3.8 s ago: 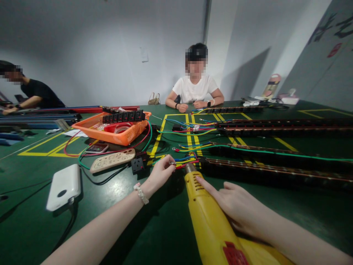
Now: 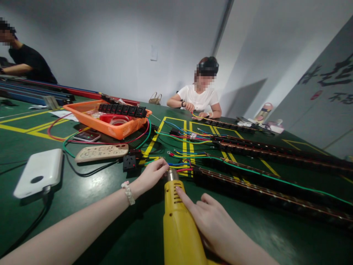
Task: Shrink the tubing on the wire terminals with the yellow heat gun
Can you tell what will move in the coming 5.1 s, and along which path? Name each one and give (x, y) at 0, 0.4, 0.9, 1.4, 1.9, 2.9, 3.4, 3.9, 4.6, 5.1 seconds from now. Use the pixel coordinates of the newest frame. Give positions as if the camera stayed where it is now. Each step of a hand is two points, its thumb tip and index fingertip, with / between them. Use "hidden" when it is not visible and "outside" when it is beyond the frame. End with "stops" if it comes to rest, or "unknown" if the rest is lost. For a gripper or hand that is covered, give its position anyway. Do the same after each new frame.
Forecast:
yellow heat gun: (181, 227) (207, 225) (209, 232) (199, 240) (180, 241) (213, 246) (192, 248) (179, 246) (214, 240) (209, 241)
left hand: (170, 166)/(167, 172) (170, 166)/(168, 172) (171, 172)/(168, 171) (170, 172)/(168, 170) (166, 174)/(166, 173) (171, 172)/(163, 174) (170, 174)/(163, 174) (165, 175)/(164, 174) (171, 173)/(163, 174) (172, 173)/(163, 175)
right hand: (197, 224)/(177, 188) (220, 218)/(202, 186) (222, 215)/(205, 185) (210, 214)/(192, 182) (189, 212)/(175, 181) (223, 220)/(219, 224) (208, 224)/(201, 223) (198, 220)/(191, 218) (226, 219)/(220, 225) (222, 221)/(217, 228)

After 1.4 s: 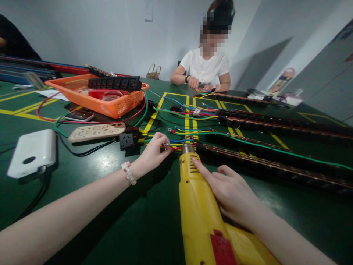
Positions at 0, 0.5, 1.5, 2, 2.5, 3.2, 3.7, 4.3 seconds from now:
yellow heat gun: (201, 212) (181, 214) (215, 215) (194, 218) (181, 216) (216, 211) (212, 212) (180, 213)
left hand: (171, 149)/(169, 147) (167, 152)/(167, 150) stops
right hand: (214, 188)/(196, 158) (192, 187)/(176, 158) (227, 193)/(222, 197) (211, 197)/(204, 196) (200, 194)/(193, 192) (230, 192)/(223, 197) (226, 194)/(221, 201) (198, 194)/(193, 196)

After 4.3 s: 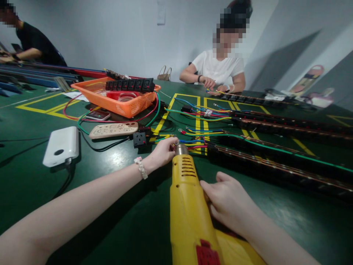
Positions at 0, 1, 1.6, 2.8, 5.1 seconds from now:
yellow heat gun: (191, 213) (222, 205) (192, 208) (225, 209) (225, 210)
left hand: (177, 154)/(177, 151) (184, 150)/(175, 151) (180, 153)/(176, 151) (184, 150)/(175, 152) (184, 150)/(175, 151)
right hand: (210, 196)/(204, 198) (239, 197)/(229, 199) (210, 196)/(203, 197) (241, 196)/(232, 201) unknown

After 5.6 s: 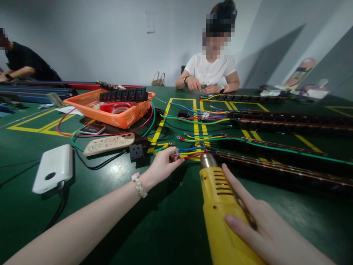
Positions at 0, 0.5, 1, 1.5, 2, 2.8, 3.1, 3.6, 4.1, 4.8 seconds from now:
yellow heat gun: (225, 219) (218, 219) (198, 223) (215, 221) (228, 213) (199, 214) (210, 214) (224, 208) (211, 211) (201, 210)
left hand: (183, 160)/(175, 161) (183, 159)/(174, 161) (180, 162)/(177, 161) (184, 161)/(175, 162) (183, 159)/(175, 162) (182, 160)/(176, 162) (184, 161)/(174, 162) (184, 159)/(174, 162) (183, 160)/(175, 162) (182, 153)/(180, 158)
right hand: (222, 202)/(226, 169) (221, 191)/(217, 166) (196, 194)/(195, 165) (217, 189)/(213, 164) (231, 189)/(227, 164) (201, 190)/(199, 165) (214, 190)/(211, 165) (232, 190)/(226, 165) (214, 190)/(210, 166) (206, 190)/(203, 164)

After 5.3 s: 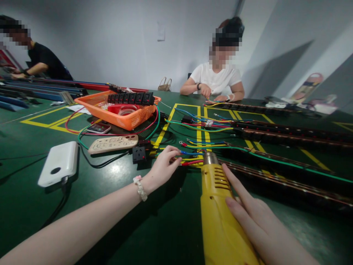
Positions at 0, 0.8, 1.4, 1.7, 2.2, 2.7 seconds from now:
yellow heat gun: (222, 218) (199, 219) (207, 220) (222, 221) (215, 221) (194, 222)
bunch of colored wires with terminals: (191, 158) (199, 159) (187, 160) (192, 160) (190, 160) (197, 159)
right hand: (228, 190)/(225, 168) (199, 189)/(200, 163) (210, 191)/(209, 167) (229, 193)/(226, 170) (219, 192)/(217, 169) (194, 191)/(195, 165)

